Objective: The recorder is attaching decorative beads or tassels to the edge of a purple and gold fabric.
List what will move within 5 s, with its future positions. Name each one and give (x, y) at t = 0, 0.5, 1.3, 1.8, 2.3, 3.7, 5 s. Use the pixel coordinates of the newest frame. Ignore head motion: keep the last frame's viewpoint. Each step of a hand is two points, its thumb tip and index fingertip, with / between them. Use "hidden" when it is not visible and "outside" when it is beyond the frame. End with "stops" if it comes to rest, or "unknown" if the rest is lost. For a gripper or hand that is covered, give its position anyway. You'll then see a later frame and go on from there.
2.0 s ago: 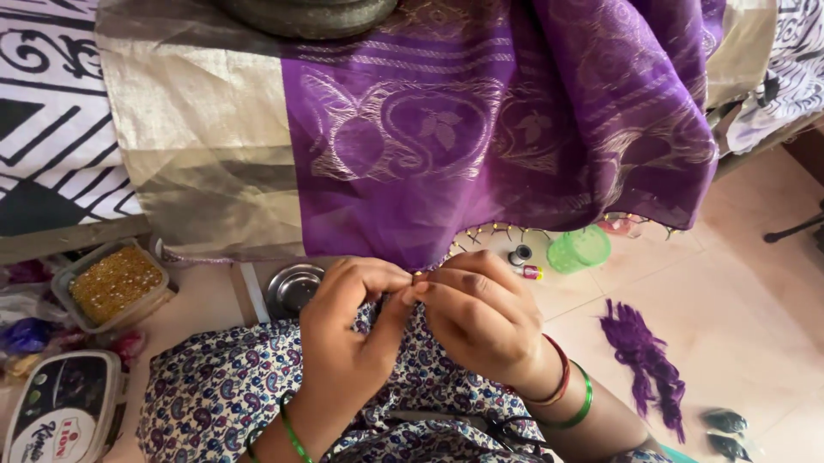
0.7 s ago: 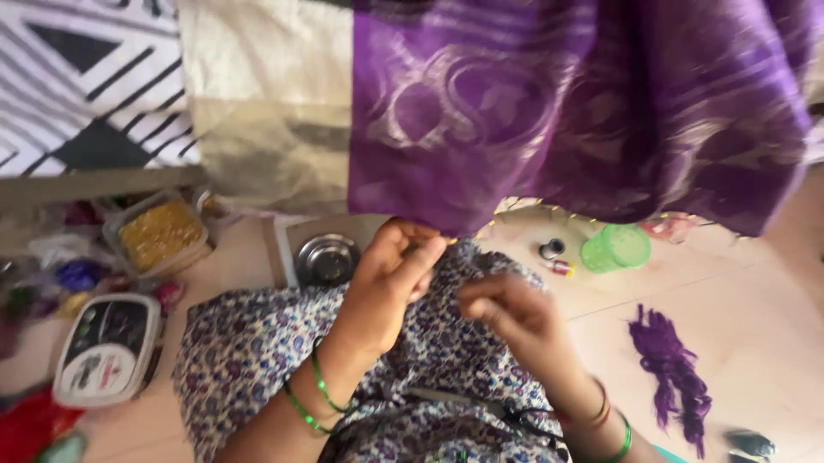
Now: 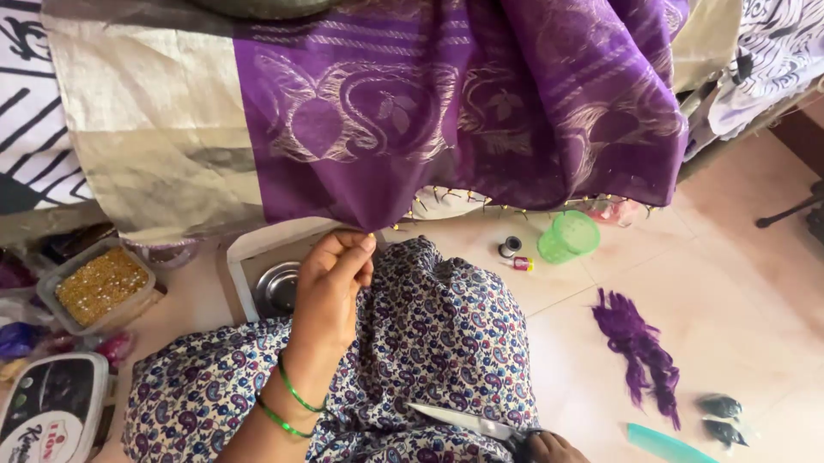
scissors with black handles: (500, 432) (446, 344) (467, 406) (436, 407) stops
left hand: (367, 243)/(370, 245) (358, 255)/(351, 258) (382, 299)/(380, 299) (408, 333)/(401, 330) (398, 305)/(390, 287) (313, 342)/(319, 349) (309, 282)/(307, 280)
right hand: (528, 446)/(521, 424) (483, 385)/(487, 354) (520, 438)/(489, 416) (459, 355)/(449, 356) (508, 320)/(506, 316) (470, 281)/(467, 271) (447, 327)/(455, 324)

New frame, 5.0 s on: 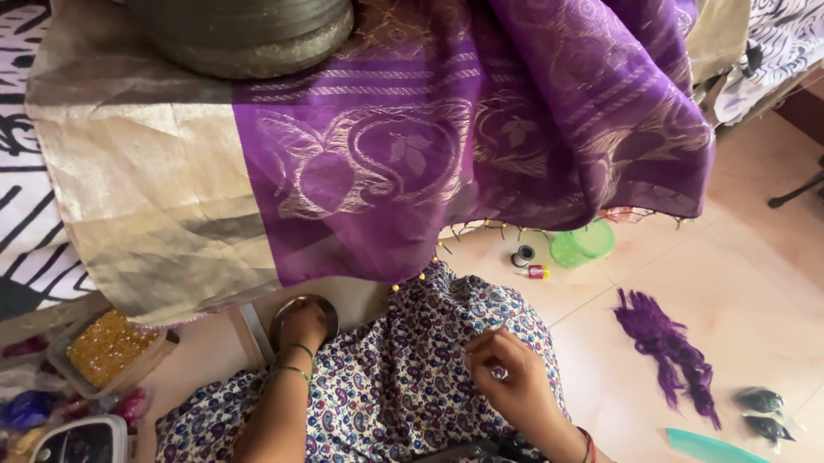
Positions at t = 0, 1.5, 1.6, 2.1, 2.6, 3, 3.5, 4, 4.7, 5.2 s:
purple and gold fabric: (386, 148) (386, 148) (386, 148) (386, 148) (409, 158) (405, 166) (400, 167) (392, 172) (407, 155) (396, 157)
needle with thread: hidden (408, 379) (406, 378) (416, 380) (402, 298) (389, 309) (383, 306) (372, 302) (410, 382) (402, 366)
small gold bead: hidden (408, 373) (405, 373) hidden hidden hidden hidden hidden (380, 283) (379, 284)
left hand: (320, 316)/(319, 314) (393, 378)/(385, 355) (390, 379)/(383, 354) (407, 393)/(411, 388) (376, 296)/(376, 312) (369, 303)/(373, 322) (367, 301)/(372, 316) (378, 302)/(380, 328) (372, 297)/(380, 289) (367, 292)/(381, 288)
right hand: (468, 365)/(475, 361) (426, 391)/(418, 381) (421, 389)/(415, 378) (425, 373)/(420, 369) (414, 295)/(403, 286) (391, 312)/(383, 304) (391, 309)/(386, 303) (383, 308)/(385, 285) (420, 393)/(419, 387) (419, 429)/(420, 422)

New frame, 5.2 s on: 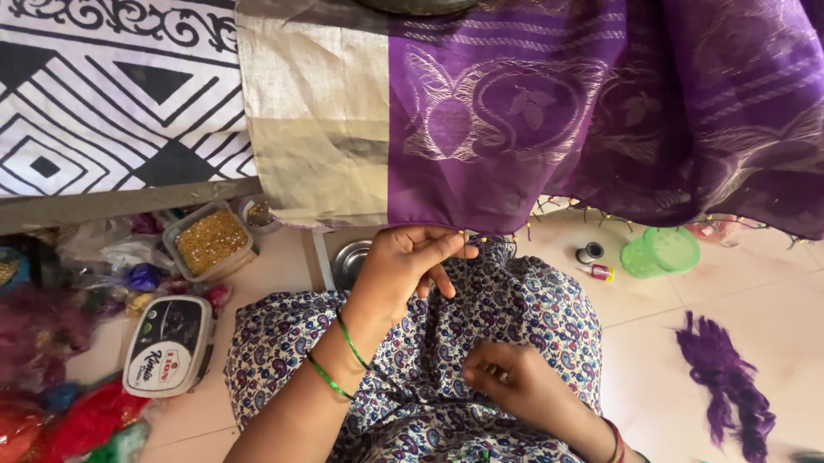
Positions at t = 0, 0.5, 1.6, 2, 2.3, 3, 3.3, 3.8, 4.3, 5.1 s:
needle with thread: (469, 315) (470, 291) (468, 277) (451, 284) hidden hidden hidden (462, 260) stops
small gold bead: (463, 234) (463, 263) (464, 283) (456, 269) (451, 259) (440, 241) (443, 248) (454, 255) (464, 255) (461, 254)
left hand: (451, 238)/(463, 239) (456, 271)/(455, 260) (458, 292)/(457, 284) (451, 287)/(456, 276) (455, 285)/(456, 275) (430, 238)/(434, 241) (442, 264)/(446, 267) (450, 275)/(449, 276) (453, 281)/(454, 266) (454, 277)/(453, 262)
right hand: (468, 378)/(469, 373) (494, 311)/(479, 300) (499, 289)/(476, 272) (477, 301)/(461, 280) (479, 293)/(469, 273) (440, 393)/(420, 387) (460, 272)/(455, 256) (478, 269)/(475, 252) (488, 275)/(483, 255) (498, 278)/(474, 259)

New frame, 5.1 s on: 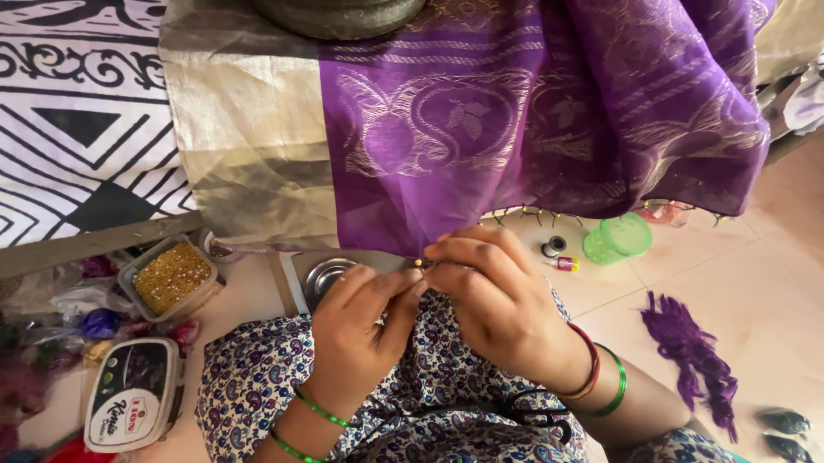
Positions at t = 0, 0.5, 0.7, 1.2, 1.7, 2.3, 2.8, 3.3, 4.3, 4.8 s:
needle with thread: (425, 271) (431, 273) (433, 273) (438, 274) (446, 264) (457, 284) (435, 271) (441, 266) (451, 257) hidden
small gold bead: (418, 262) (423, 258) (425, 257) (428, 253) (429, 258) (452, 260) (433, 261) (426, 259) (437, 255) (426, 252)
left hand: (416, 285)/(413, 271) (400, 280)/(398, 269) (417, 274)/(408, 265) (434, 285)/(425, 282) (416, 279)/(411, 279) (437, 302)/(452, 278) (434, 289)/(430, 280) (427, 284)/(417, 273) (419, 269)/(415, 273) (415, 261)/(417, 257)
right hand: (457, 281)/(429, 266) (428, 290)/(404, 265) (441, 271)/(424, 252) (452, 277)/(449, 271) (474, 256)/(462, 259) (467, 294)/(464, 285) (455, 281)/(447, 263) (448, 280)/(434, 259) (474, 259)/(465, 261) (462, 263)/(451, 262)

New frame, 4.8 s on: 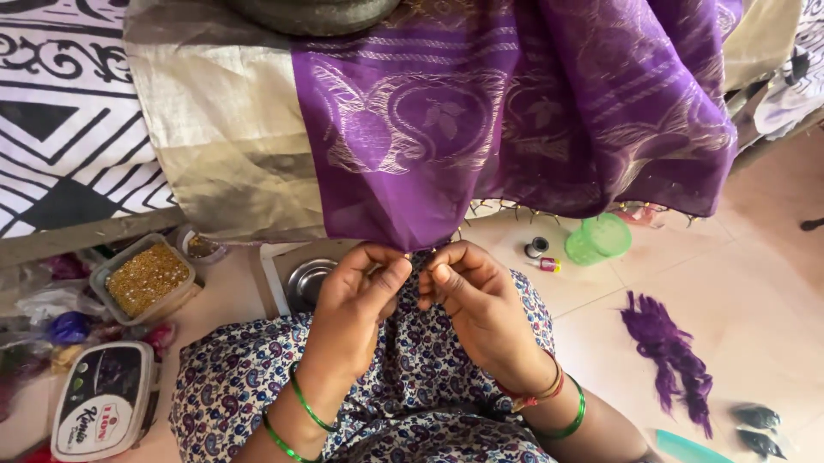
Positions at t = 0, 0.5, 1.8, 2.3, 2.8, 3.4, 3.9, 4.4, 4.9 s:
scissors with black handles: (497, 409) (497, 409) (525, 368) (497, 331) (516, 383) (457, 394) stops
small gold bead: (408, 256) (393, 252) (390, 251) (404, 243) stops
left hand: (398, 265)/(399, 261) (390, 257)/(398, 265) (392, 263)/(392, 262) (390, 274)/(386, 273) (375, 276)/(370, 279) (462, 340)/(458, 334) (345, 306)/(344, 296) (328, 254)/(329, 253) (349, 265)/(343, 264)
right hand: (445, 267)/(434, 266) (466, 343)/(464, 341) (545, 427)/(554, 406) (512, 385)/(528, 348) (545, 432)/(547, 402) (464, 353)/(453, 318) (498, 305)/(490, 303) (468, 325)/(468, 316) (465, 338)/(468, 333)

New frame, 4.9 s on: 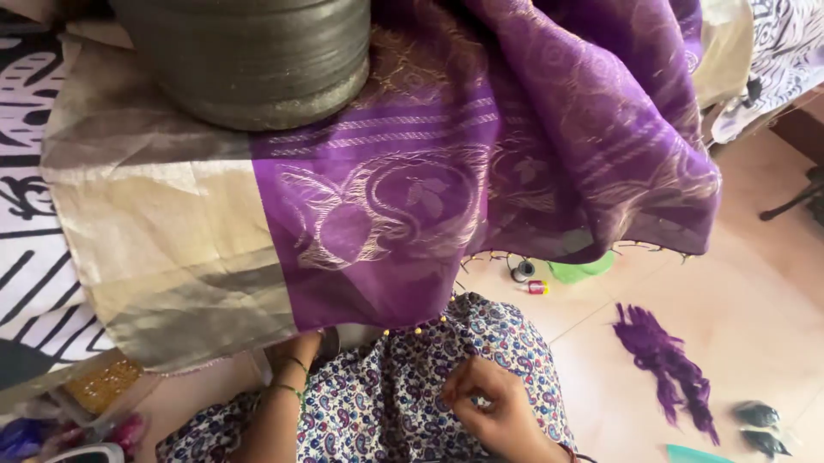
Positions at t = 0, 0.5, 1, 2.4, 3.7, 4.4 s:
purple and gold fabric: (393, 186) (393, 186) (393, 186) (417, 197) (399, 203) (398, 204)
needle with thread: hidden hidden (401, 410) (379, 347) hidden (384, 408)
small gold bead: hidden hidden (401, 401) hidden hidden (364, 342)
left hand: (323, 317)/(316, 316) (390, 372)/(394, 363) (383, 405)/(382, 382) (352, 338)/(361, 368) (369, 350)/(373, 380) (364, 352)/(372, 340)
right hand: (460, 405)/(462, 400) (444, 394)/(437, 383) (420, 419)/(411, 409) (392, 340)/(383, 335) (393, 392)/(405, 385) (397, 409)/(391, 405)

